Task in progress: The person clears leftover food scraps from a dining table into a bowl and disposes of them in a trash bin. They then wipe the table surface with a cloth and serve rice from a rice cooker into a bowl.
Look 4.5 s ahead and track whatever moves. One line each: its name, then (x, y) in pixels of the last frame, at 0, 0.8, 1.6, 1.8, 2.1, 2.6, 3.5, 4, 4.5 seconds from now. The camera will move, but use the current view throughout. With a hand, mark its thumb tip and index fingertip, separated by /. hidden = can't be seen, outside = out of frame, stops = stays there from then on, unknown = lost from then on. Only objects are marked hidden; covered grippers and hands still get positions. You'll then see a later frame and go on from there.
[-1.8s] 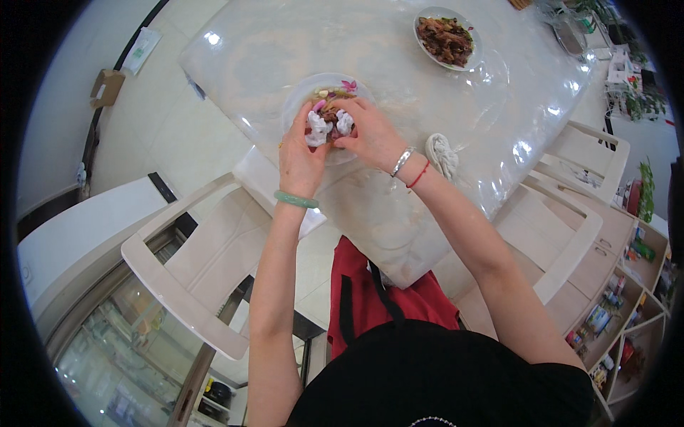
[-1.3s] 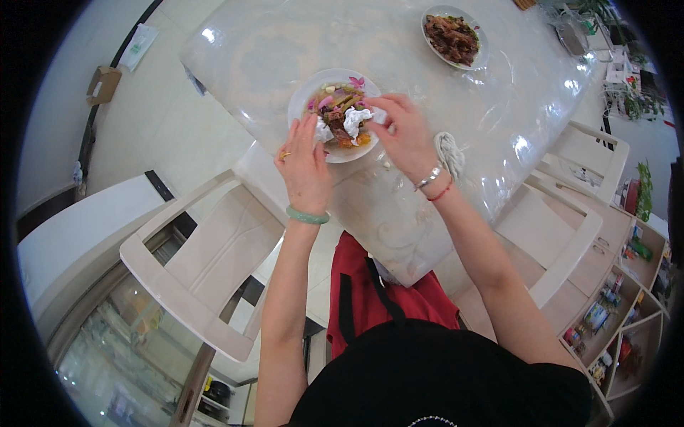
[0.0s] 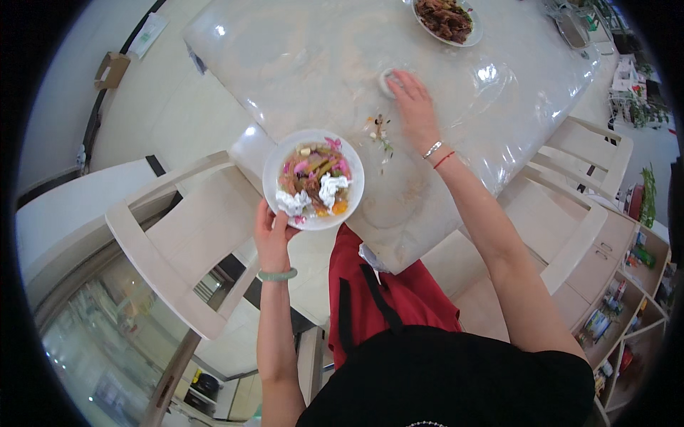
white plate with pink flowers: (313, 179) (318, 243) (323, 233) (323, 231) (323, 232) (335, 244) (346, 262) stops
white wiping cloth: (391, 83) (364, 167) (383, 167) (367, 187) (313, 247) (414, 198) (383, 247) (396, 235) (396, 235)
crumpled white tissue: (292, 202) (300, 258) (305, 244) (305, 242) (303, 243) (316, 253) (327, 273) stops
crumpled white tissue: (332, 189) (332, 252) (335, 244) (336, 242) (340, 248) (346, 256) (357, 274) stops
clump of brown food scraps: (312, 192) (316, 251) (320, 241) (321, 238) (325, 243) (332, 251) (343, 268) stops
left hand: (284, 208)/(278, 194) (291, 263)/(283, 248) (294, 249)/(288, 233) (295, 247)/(289, 230) (296, 246)/(291, 229) (307, 257)/(302, 241) (318, 275)/(313, 260) stops
right hand: (403, 103)/(389, 83) (386, 174)/(367, 173) (401, 182)/(383, 169) (383, 202)/(366, 191) (331, 253)/(318, 244) (423, 219)/(413, 202) (394, 262)/(381, 250) (375, 260)/(377, 255) (381, 258)/(381, 256)

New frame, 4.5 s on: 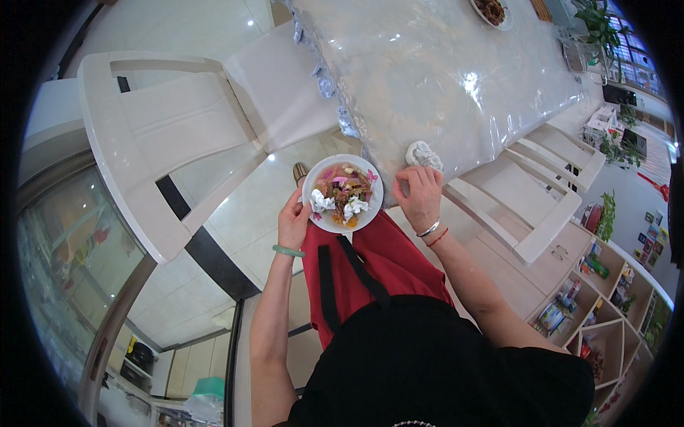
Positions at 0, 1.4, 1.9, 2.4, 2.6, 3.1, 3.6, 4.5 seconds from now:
white plate with pink flowers: (343, 193) (340, 194) (317, 207) (226, 254) (218, 268) (125, 355) (144, 398) (185, 395)
white wiping cloth: (423, 157) (380, 170) (347, 160) (221, 202) (199, 224) (99, 312) (126, 374) (193, 392)
crumpled white tissue: (322, 202) (319, 204) (301, 227) (233, 276) (230, 289) (144, 370) (156, 405) (187, 395)
crumpled white tissue: (355, 207) (354, 208) (337, 213) (241, 248) (228, 258) (117, 345) (135, 391) (177, 391)
clump of brown food scraps: (340, 199) (338, 201) (312, 224) (223, 279) (215, 289) (120, 375) (141, 411) (181, 412)
left hand: (309, 204)/(304, 185) (308, 207)/(301, 188) (291, 236)/(278, 220) (245, 284)/(232, 276) (236, 301)/(224, 294) (148, 381)/(152, 373) (158, 411)/(163, 407) (186, 397)/(193, 396)
right hand: (399, 182)/(403, 177) (393, 183)/(387, 166) (350, 146)/(338, 145) (222, 196)/(220, 200) (188, 220)/(191, 227) (91, 316)/(100, 317) (119, 378)/(127, 377) (192, 398)/(193, 397)

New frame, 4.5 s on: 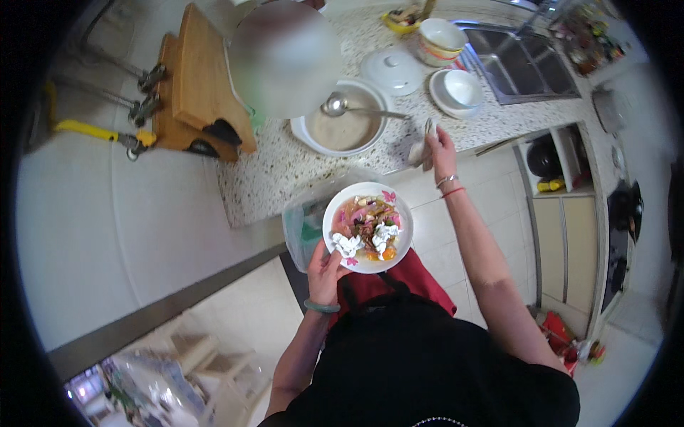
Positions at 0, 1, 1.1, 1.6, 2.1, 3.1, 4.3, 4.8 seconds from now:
white plate with pink flowers: (368, 226) (343, 238) (342, 236) (337, 230) (334, 226) (329, 227) (355, 209) (449, 135)
white wiping cloth: (422, 146) (407, 141) stops
crumpled white tissue: (345, 244) (327, 244) (326, 238) (323, 224) (324, 214) hidden hidden hidden
crumpled white tissue: (384, 237) (353, 228) (349, 224) (348, 239) (341, 217) (346, 210) hidden hidden
clump of brown food scraps: (366, 230) (340, 229) (338, 224) (341, 209) stops
left hand: (340, 251)/(337, 235) (333, 266)/(326, 258) (333, 262)/(326, 255) (333, 251)/(325, 250) (333, 246)/(324, 247) (329, 250)/(314, 247) (342, 243)/(335, 229) (427, 169)/(419, 158)
right hand: (430, 135)/(433, 128) (353, 212)/(351, 209) (352, 217)/(350, 214) (353, 235)/(348, 231) (340, 220)/(338, 216) (354, 212)/(356, 212) (374, 180)/(374, 179) (464, 112)/(458, 122)

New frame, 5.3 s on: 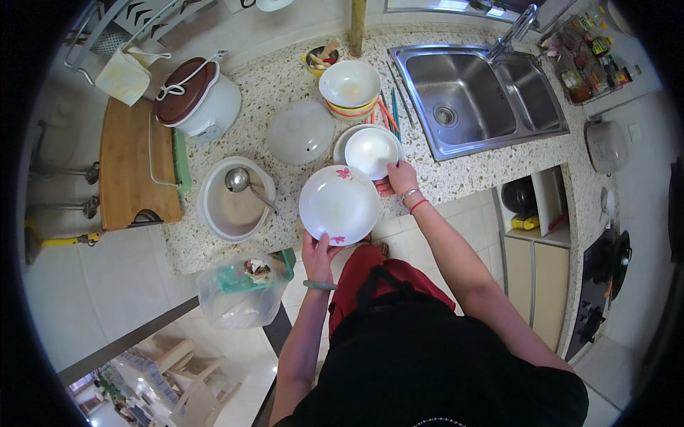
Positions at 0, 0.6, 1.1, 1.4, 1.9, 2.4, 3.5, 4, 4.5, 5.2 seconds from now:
white plate with pink flowers: (339, 205) (360, 170) (365, 163) (370, 157) stops
stack of colorful bowls: (349, 89) (349, 89) (349, 89) (349, 89) (349, 89) (349, 89) (337, 95) (352, 92) stops
left hand: (326, 234)/(320, 221) (345, 194)/(341, 184) (350, 181)/(345, 173) (351, 183)/(344, 173) (329, 218)/(311, 196) (318, 226)/(309, 207) (316, 105)/(305, 104) (360, 97)/(371, 114) (516, 117)/(508, 113) (619, 154)/(614, 153)
right hand: (390, 164)/(385, 171) (400, 163)/(395, 168) (389, 166)/(385, 174) (385, 162)/(384, 171) (348, 202)/(359, 201) (321, 209)/(325, 198) (360, 93)/(358, 89) (428, 87)/(424, 101) (549, 139)/(537, 133) (622, 184)/(622, 179)

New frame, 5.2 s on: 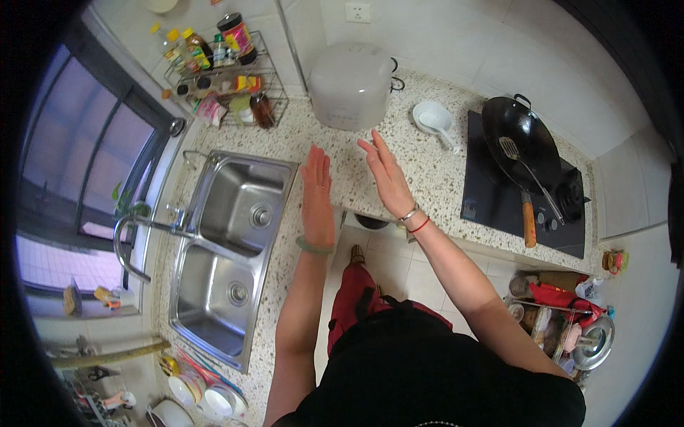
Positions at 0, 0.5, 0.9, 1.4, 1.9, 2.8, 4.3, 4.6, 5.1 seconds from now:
rice cooker lid: (351, 77) (351, 77) (351, 77) (353, 73) (355, 43) (358, 13) stops
white rice bowl: (431, 117) (431, 117) (431, 117) (431, 117) (431, 117) (435, 133) (375, 118) (372, 115) (346, 100)
white rice paddle: (438, 127) (438, 127) (438, 127) (438, 127) (438, 127) (439, 127) (351, 83) (369, 69) (349, 80)
left hand: (300, 168)/(315, 148) (331, 77)/(327, 66) (350, 85)/(339, 65) (348, 81)/(336, 61) (324, 35)/(314, 21) (423, 140)/(418, 130) (361, 116)/(354, 102) (356, 113)/(352, 99) (327, 98)/(327, 95)
right hand: (372, 154)/(375, 131) (356, 89)/(359, 64) (353, 93)/(355, 68) (354, 105)/(352, 69) (362, 36)/(375, 14) (450, 145)/(456, 142) (366, 90)/(368, 90) (386, 81)/(386, 80) (363, 91)/(363, 89)

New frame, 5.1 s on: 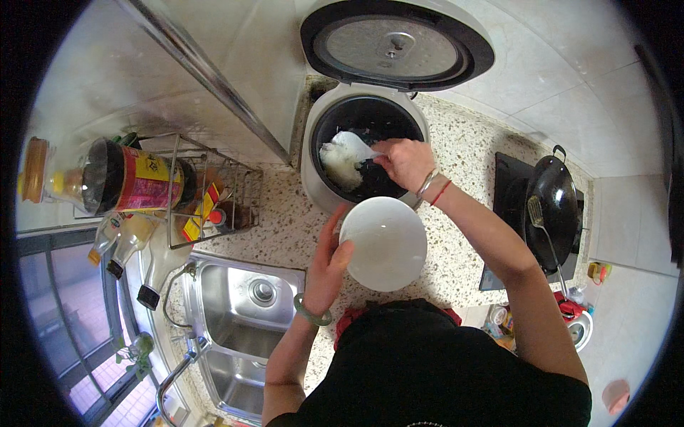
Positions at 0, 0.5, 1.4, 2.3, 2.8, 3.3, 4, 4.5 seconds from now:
white rice bowl: (383, 243) (335, 230) (351, 174) (377, 237) (379, 240) (383, 243) (380, 241) (367, 204)
white rice paddle: (359, 149) (355, 164) (390, 151) (358, 164) (363, 162) (382, 139) (351, 157) (409, 146)
left hand: (352, 241)/(339, 206) (295, 232)/(291, 210) (305, 181)/(312, 165) (342, 216)/(348, 200) (343, 219)/(348, 202) (350, 220)/(350, 198) (343, 222)/(353, 207) (318, 193)/(337, 181)
right hand: (380, 159)/(377, 153) (373, 169)/(372, 162) (442, 190)/(421, 162) (391, 168)/(377, 159) (394, 167)/(380, 158) (412, 147)/(394, 138) (367, 161)/(363, 158) (440, 174)/(431, 146)

